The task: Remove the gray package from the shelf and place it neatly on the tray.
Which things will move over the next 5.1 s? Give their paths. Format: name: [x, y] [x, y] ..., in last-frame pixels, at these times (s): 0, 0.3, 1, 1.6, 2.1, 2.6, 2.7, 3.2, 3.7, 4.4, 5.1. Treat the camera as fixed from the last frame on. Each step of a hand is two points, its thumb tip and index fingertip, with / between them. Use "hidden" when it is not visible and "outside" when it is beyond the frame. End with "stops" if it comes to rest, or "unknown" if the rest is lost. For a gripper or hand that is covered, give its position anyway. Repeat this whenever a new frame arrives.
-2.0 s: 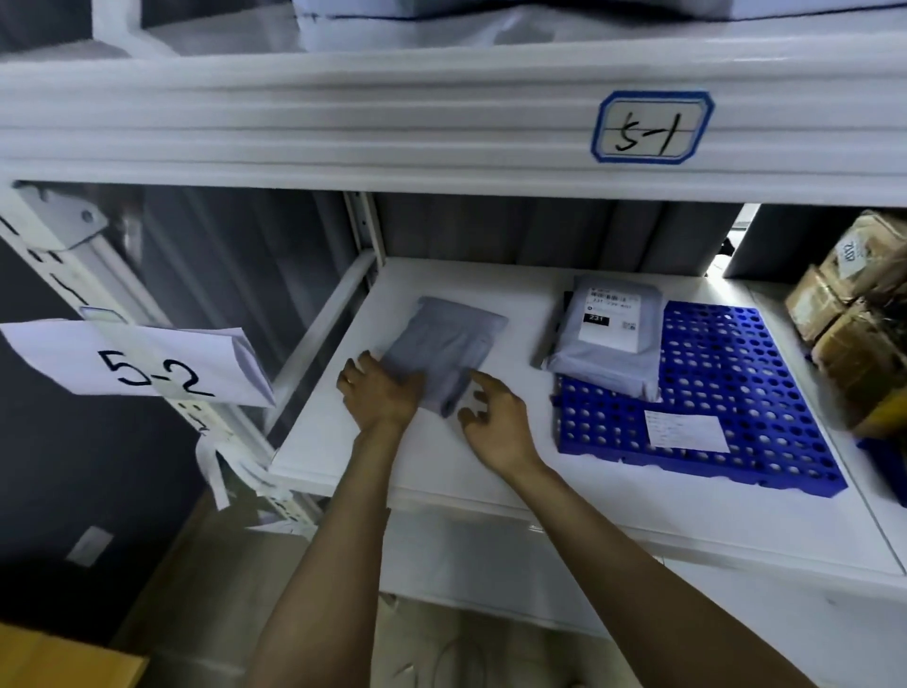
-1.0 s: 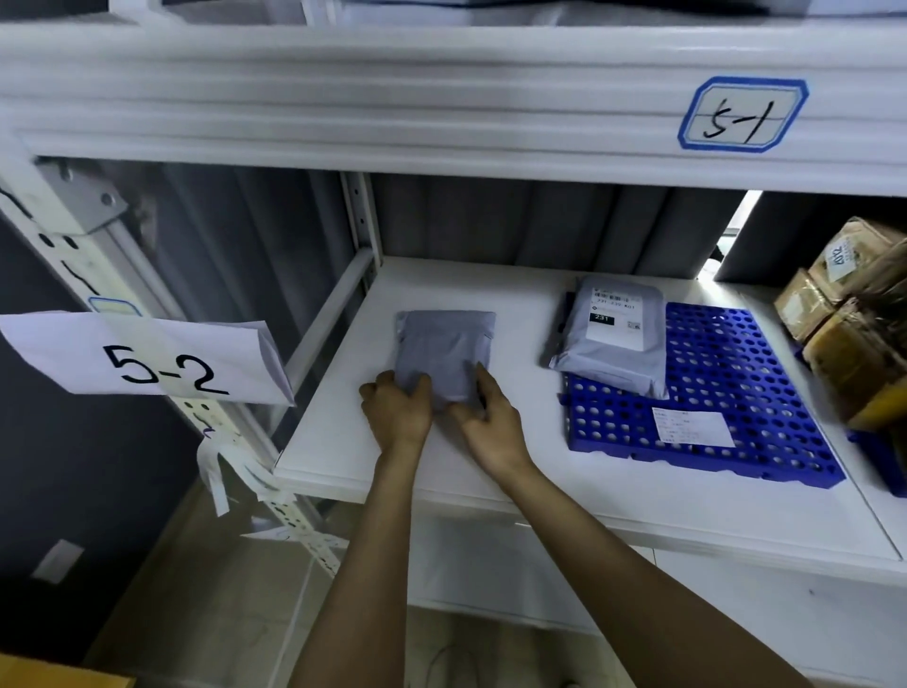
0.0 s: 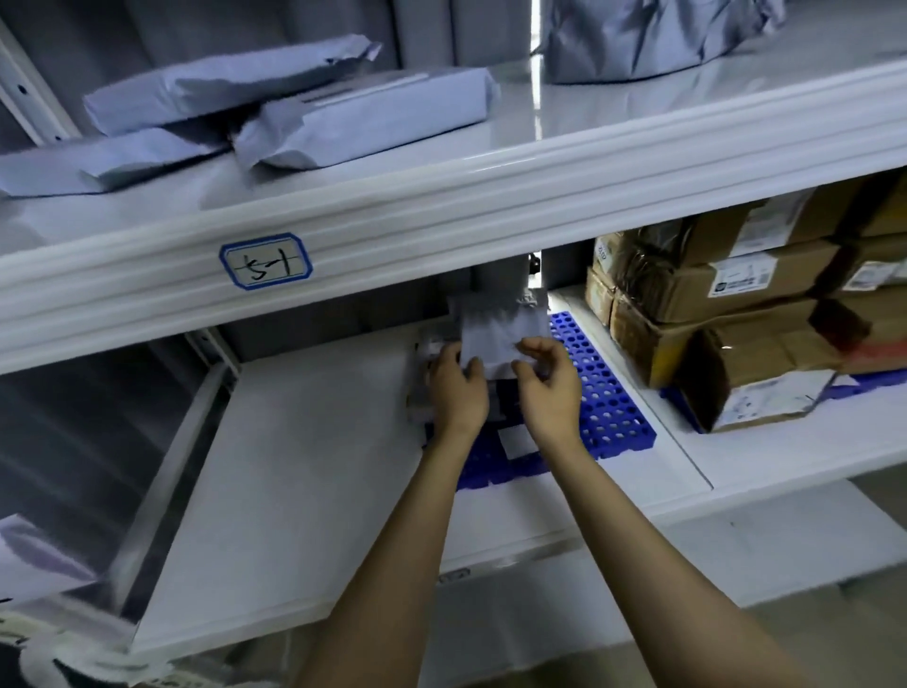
flat gray mailer package: [499, 335] [546, 343] [548, 350] [548, 357] stops
flat gray package with white label: [371, 118] [371, 118] [371, 118] [371, 118] [371, 118] [311, 107] [311, 103] [302, 71] [507, 228] [757, 466] [560, 422]
left hand: [470, 356]/[467, 343] [528, 359]/[516, 342] [534, 386]/[524, 350] [682, 340]/[694, 268] [278, 91]/[265, 12] [278, 118]/[280, 137] [273, 106]/[271, 95] [175, 9]/[193, 31] [396, 331]/[315, 293] [686, 579]/[641, 535] [530, 476]/[498, 434]
right hand: [517, 364]/[519, 341] [563, 359]/[565, 346] [552, 376]/[555, 349] [736, 314]/[764, 240] [418, 17]/outside [390, 46]/[441, 35] [406, 9]/[439, 15] [433, 28]/[420, 39] [631, 360]/[648, 332] [838, 551]/[876, 513] [603, 495]/[622, 415]

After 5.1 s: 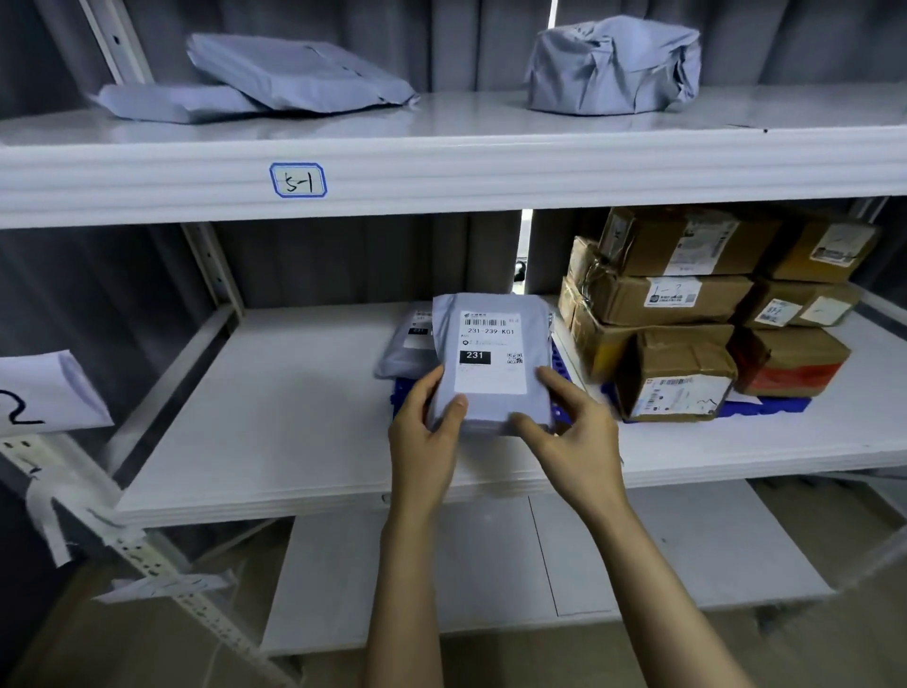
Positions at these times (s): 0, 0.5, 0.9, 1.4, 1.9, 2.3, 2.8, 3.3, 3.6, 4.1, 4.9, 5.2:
flat gray package with white label: [492, 360] [448, 334] [434, 328] [439, 333] stops
flat gray package with white label: [300, 72] [300, 72] [300, 72] [300, 72] [300, 72] [300, 72] [300, 72] [300, 72] [300, 72] [316, 87] [338, 66] [356, 31]
left hand: [461, 395]/[444, 364] [421, 350]/[413, 331] [419, 345]/[412, 325] [419, 361]/[409, 346] [418, 355]/[406, 336] [438, 365]/[425, 335] [452, 320]/[432, 279] [342, 150]/[303, 78] [296, 98]/[273, 24] [303, 84]/[315, 32] outside outside
right hand: [511, 413]/[538, 362] [464, 376]/[480, 336] [458, 357]/[460, 324] [464, 370]/[466, 344] [465, 369]/[473, 332] [485, 378]/[495, 328] [490, 303]/[495, 228] [417, 119]/[415, 10] [335, 76]/outside [325, 81]/[327, 0] [338, 100]/[367, 51] [349, 46]/outside

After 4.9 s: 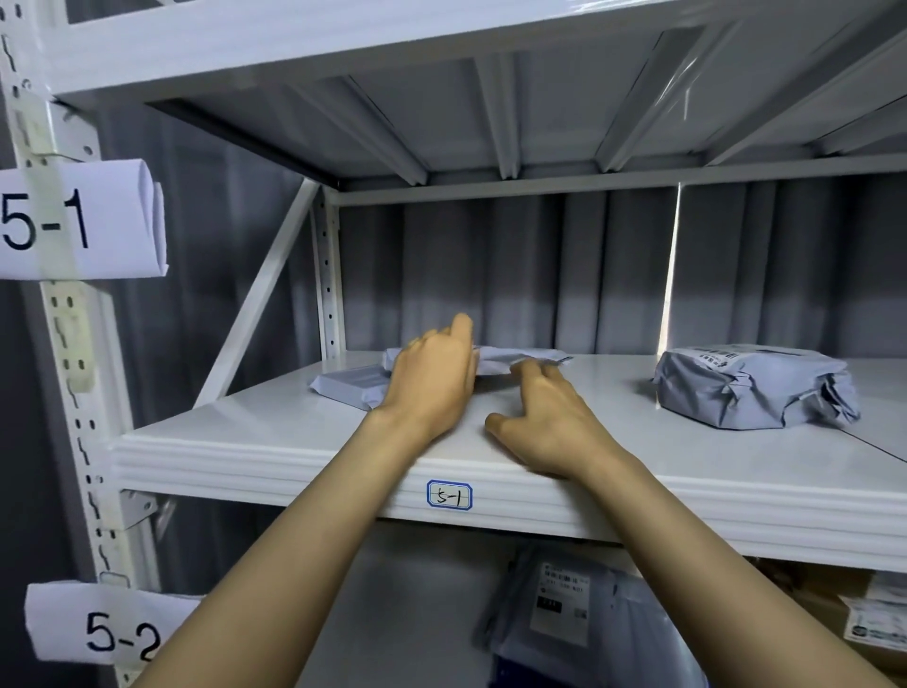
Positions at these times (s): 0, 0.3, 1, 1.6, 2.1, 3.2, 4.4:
flat gray package with white label: [485, 360] [506, 347] [563, 451] outside outside [658, 626] [678, 676]
left hand: [474, 339]/[464, 336] [473, 292]/[466, 303] [422, 388]/[431, 420] outside outside outside/[628, 635] outside/[670, 653]
right hand: [489, 415]/[514, 370] [504, 380]/[549, 328] [627, 496]/[710, 417] outside outside [702, 685]/[721, 664] outside/[767, 670]

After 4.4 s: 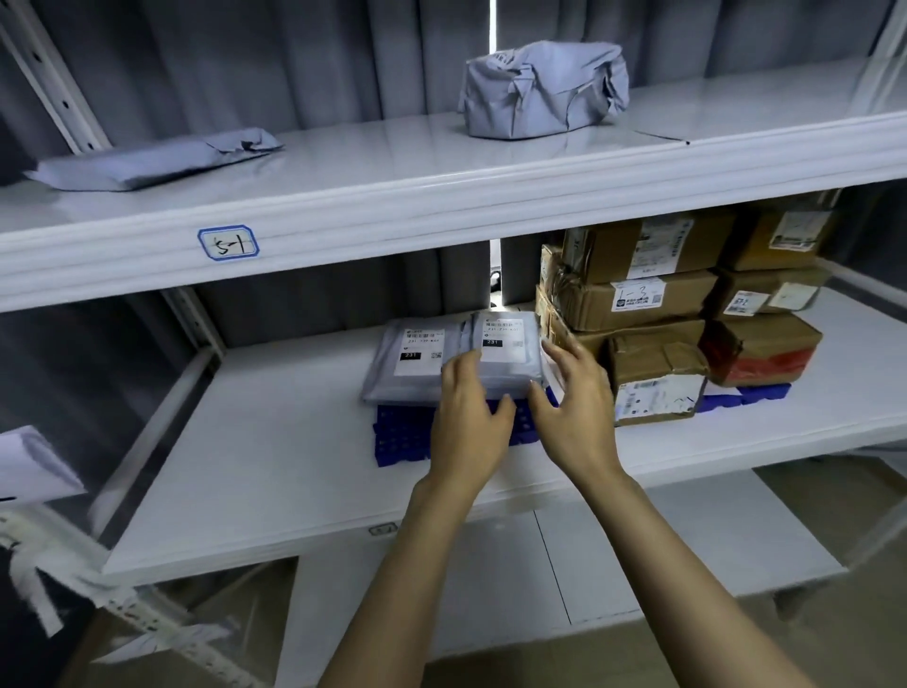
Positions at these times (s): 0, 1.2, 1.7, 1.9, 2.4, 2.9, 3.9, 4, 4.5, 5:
flat gray mailer with folded flap: [153, 160] [153, 160] [140, 150] [152, 153] [173, 86] [227, 37] [511, 325] [523, 362] [482, 375] [436, 362]
left hand: [505, 391]/[481, 343] [148, 134]/[104, 93] [171, 164]/[92, 117] [171, 169]/[129, 144] [178, 105]/[101, 78] [216, 57]/[162, 43] [469, 405]/[431, 355] [489, 426]/[453, 388] [439, 399]/[430, 377] [409, 377]/[397, 356]
right hand: [532, 377]/[546, 332] [191, 134]/[181, 55] [145, 134]/[152, 99] [139, 140]/[154, 104] [160, 72]/[188, 52] [226, 32]/outside [565, 403]/[569, 343] [578, 431]/[585, 374] [518, 404]/[528, 365] [467, 380]/[460, 366]

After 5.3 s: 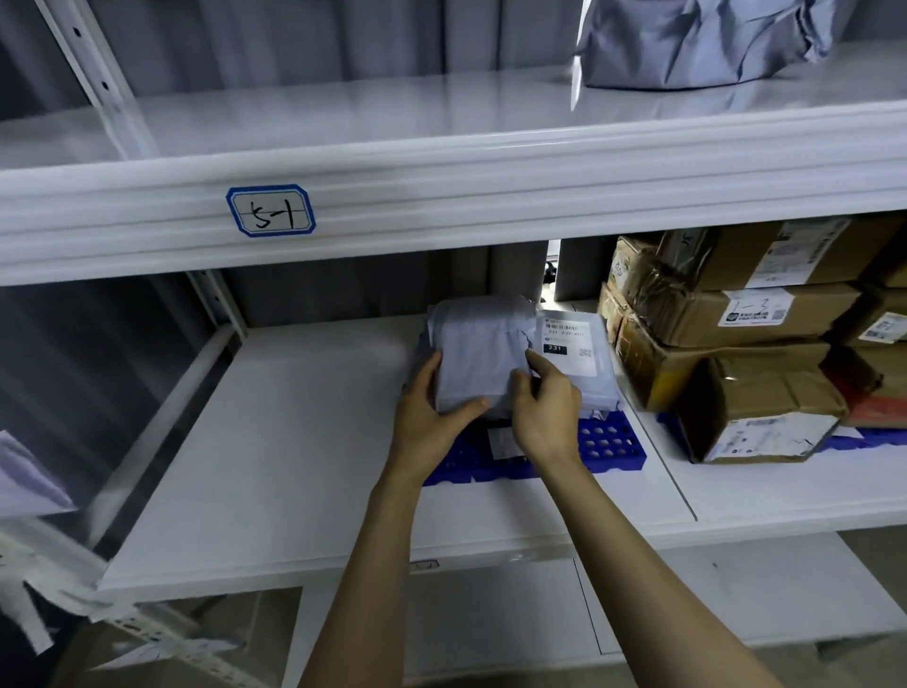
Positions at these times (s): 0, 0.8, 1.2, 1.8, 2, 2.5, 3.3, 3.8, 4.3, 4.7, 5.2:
bulky crumpled gray package: [704, 38] [704, 38] [704, 38] [704, 38] [704, 38] [704, 38] [707, 27] [769, 29] outside outside [801, 437]
left hand: [485, 395]/[448, 347] [463, 372]/[433, 339] [458, 375]/[429, 348] [529, 372]/[506, 332] [631, 347]/[615, 309] outside outside outside/[724, 14] outside outside [824, 481]/[706, 367]
right hand: [521, 367]/[525, 348] [488, 369]/[493, 340] [485, 381]/[493, 346] [584, 371]/[593, 320] [692, 343]/[697, 291] outside outside outside/[834, 8] outside outside outside/[824, 361]

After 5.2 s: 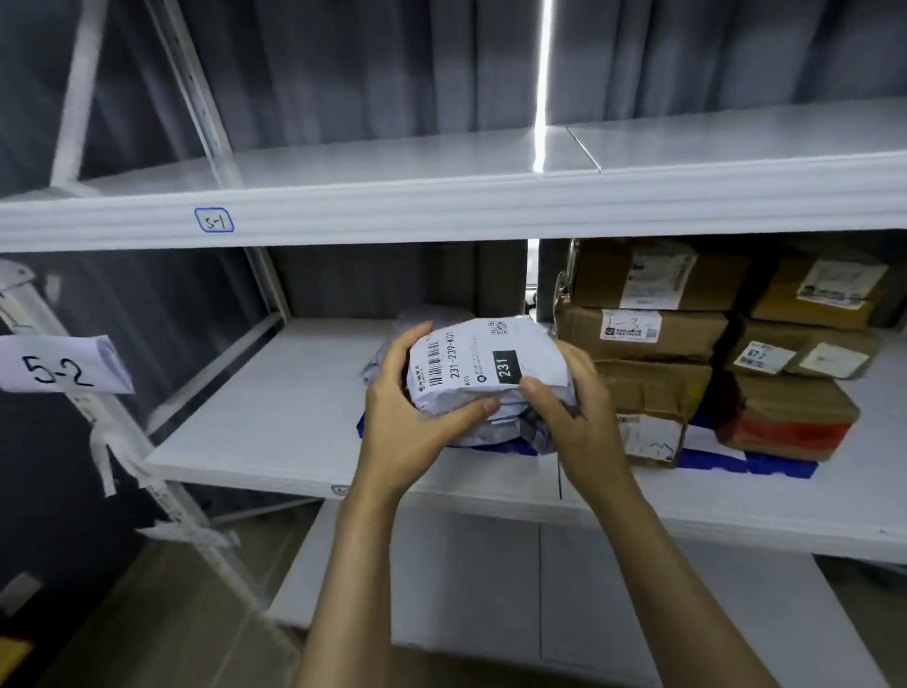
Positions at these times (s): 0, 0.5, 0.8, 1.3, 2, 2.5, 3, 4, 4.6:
flat gray mailer with folded flap: [422, 321] [422, 321] [422, 321] [422, 321] [422, 321] [422, 321] [419, 335] [396, 335] [480, 330]
bulky crumpled gray package: [489, 377] [484, 405] [477, 395] [474, 389] [445, 381] [429, 380] [400, 366] stops
left hand: [491, 404]/[437, 327] [485, 425]/[458, 382] [473, 415]/[460, 391] [476, 416]/[458, 386] [444, 415]/[430, 386] [424, 401]/[421, 385] [438, 360]/[393, 329] [339, 331]/[376, 340] [365, 367]/[360, 376]
right hand: [523, 379]/[528, 335] [517, 400]/[516, 388] [511, 399]/[517, 386] [505, 404]/[530, 386] [489, 394]/[513, 365] [462, 393]/[480, 371] [432, 357]/[443, 339] [420, 328]/[442, 320] [483, 323]/[511, 312]

